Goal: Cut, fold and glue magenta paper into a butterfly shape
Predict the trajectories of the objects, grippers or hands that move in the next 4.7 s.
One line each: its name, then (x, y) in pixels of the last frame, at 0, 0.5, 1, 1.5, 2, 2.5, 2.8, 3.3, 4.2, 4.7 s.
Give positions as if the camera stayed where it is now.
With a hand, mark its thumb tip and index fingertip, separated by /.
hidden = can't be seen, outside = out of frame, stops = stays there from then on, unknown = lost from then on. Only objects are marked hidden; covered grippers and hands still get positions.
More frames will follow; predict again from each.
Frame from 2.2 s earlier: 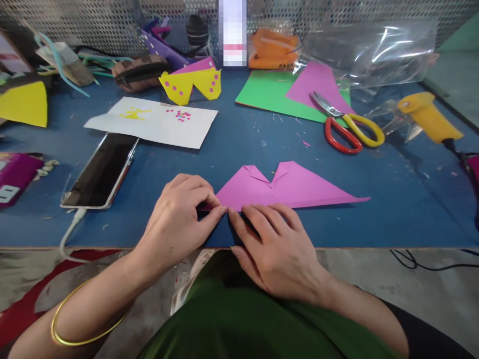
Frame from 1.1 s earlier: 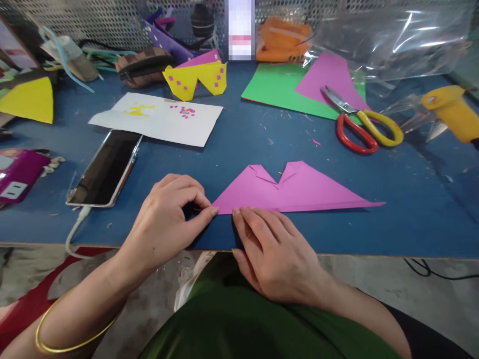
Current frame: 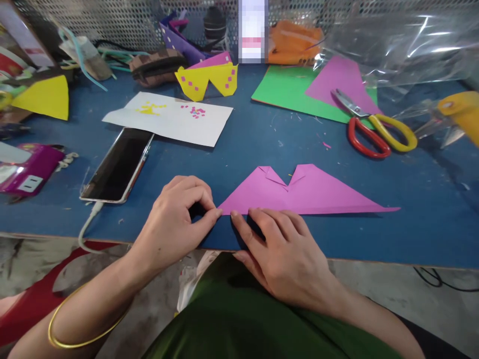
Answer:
left hand: (215, 205)/(211, 215) (213, 205)/(206, 214) (200, 203)/(192, 214) (233, 247)/(232, 218) (245, 251)/(235, 215) (281, 258)/(261, 212) (240, 251)/(221, 213) (272, 255)/(279, 225) (281, 251)/(289, 214) (248, 253)/(239, 210)
right hand: (237, 250)/(234, 214) (238, 249)/(235, 214) (238, 249)/(234, 213) (242, 249)/(239, 214) (302, 237)/(297, 212) (306, 238)/(298, 212) (306, 238)/(298, 212) (303, 237)/(294, 210) (304, 254)/(304, 219) (299, 249)/(291, 218)

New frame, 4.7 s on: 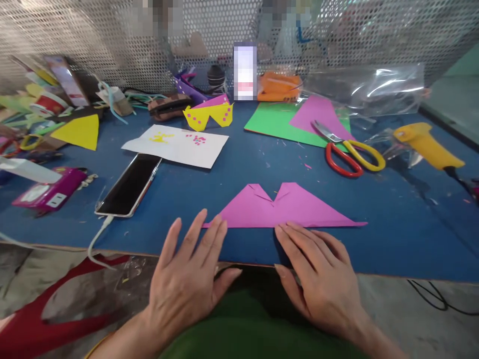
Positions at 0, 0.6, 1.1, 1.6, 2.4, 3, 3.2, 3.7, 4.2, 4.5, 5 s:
left hand: (237, 264)/(230, 224) (249, 266)/(258, 231) (280, 273)/(280, 228) (285, 276)/(280, 230) (257, 242)/(272, 232) (267, 227)/(272, 227) (269, 226)/(273, 230) (272, 219)/(274, 227) (267, 215)/(271, 225) (266, 214)/(270, 224) (267, 211)/(264, 223)
right hand: (282, 259)/(277, 231) (276, 260)/(273, 229) (326, 244)/(317, 218) (349, 241)/(341, 219) (302, 230)/(293, 228) (304, 232)/(290, 230) (301, 231)/(289, 230) (293, 226)/(280, 228) (289, 217)/(282, 221) (289, 218)/(282, 223) (288, 217)/(287, 224)

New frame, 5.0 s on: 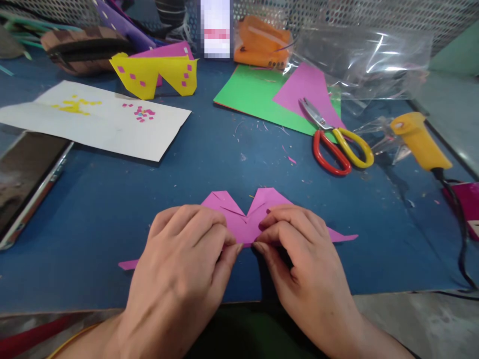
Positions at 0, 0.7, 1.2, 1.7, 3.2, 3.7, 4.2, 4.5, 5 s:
left hand: (236, 235)/(233, 249) (233, 236)/(227, 253) (235, 238)/(232, 249) (262, 292)/(258, 248) (285, 303)/(278, 250) (283, 297)/(278, 245) (286, 294)/(283, 240) (289, 295)/(285, 242) (286, 292)/(285, 241)
right hand: (265, 236)/(263, 246) (268, 235)/(266, 246) (273, 235)/(273, 248) (270, 234)/(273, 247) (286, 231)/(292, 247) (297, 229)/(301, 242) (295, 229)/(305, 242) (300, 227)/(311, 241) (298, 225)/(307, 235)

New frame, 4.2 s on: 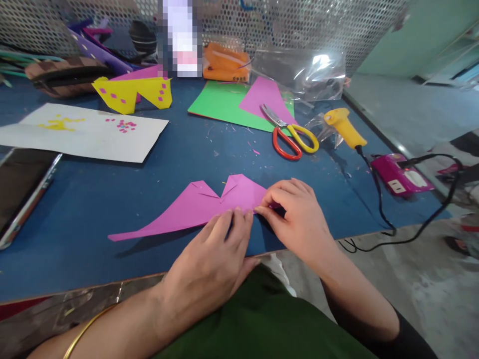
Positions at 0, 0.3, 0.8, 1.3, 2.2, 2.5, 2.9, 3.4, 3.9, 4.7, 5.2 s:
left hand: (256, 254)/(251, 213) (258, 254)/(252, 214) (256, 252)/(251, 213) (267, 262)/(265, 221) (258, 262)/(266, 220) (255, 261)/(266, 221) (260, 265)/(272, 218) (259, 262)/(272, 220) (264, 264)/(271, 218) (265, 259)/(270, 220) (268, 261)/(266, 221)
right hand: (261, 205)/(267, 212) (265, 203)/(272, 211) (264, 202)/(270, 208) (265, 203)/(271, 208) (277, 201)/(279, 208) (278, 202)/(279, 207) (279, 200)/(283, 207) (280, 196)/(288, 203) (284, 196)/(289, 196) (278, 234)/(272, 207) (285, 231)/(288, 202)

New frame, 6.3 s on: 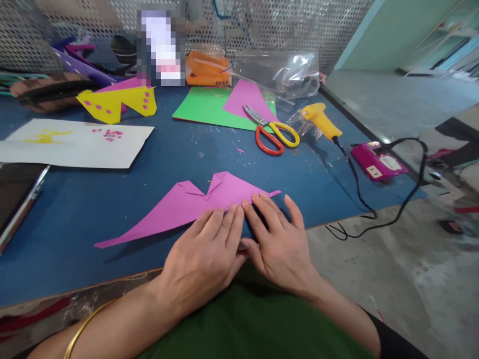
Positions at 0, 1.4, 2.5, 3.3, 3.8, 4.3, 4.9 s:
left hand: (244, 241)/(242, 210) (181, 237)/(189, 222) (180, 217)/(178, 231) (177, 219)/(172, 233) (175, 219)/(174, 233) (167, 221)/(166, 235) (167, 222)/(166, 236)
right hand: (244, 235)/(244, 204) (212, 255)/(210, 216) (201, 253)/(199, 221) (194, 254)/(194, 223) (182, 258)/(185, 227) (184, 259)/(185, 227) (174, 262)/(176, 229)

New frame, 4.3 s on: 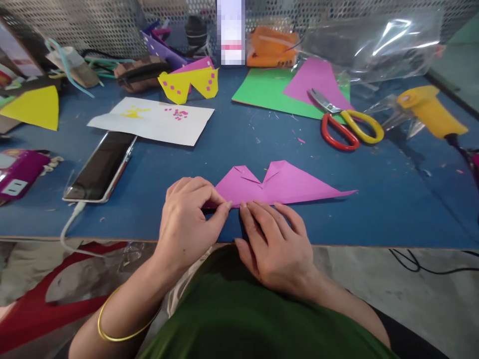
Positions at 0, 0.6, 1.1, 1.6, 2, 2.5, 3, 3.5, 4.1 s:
left hand: (224, 198)/(223, 211) (225, 199)/(222, 212) (215, 199)/(213, 212) (215, 199)/(211, 212) (211, 200)/(207, 213) (205, 200)/(200, 213) (205, 201)/(197, 214) (195, 202)/(191, 214) (193, 201)/(187, 215)
right hand: (238, 237)/(240, 208) (229, 237)/(232, 207) (227, 236)/(233, 208) (228, 236)/(232, 208) (218, 239)/(222, 212) (220, 238)/(223, 212) (217, 242)/(217, 211) (210, 241)/(212, 213) (209, 240)/(211, 214)

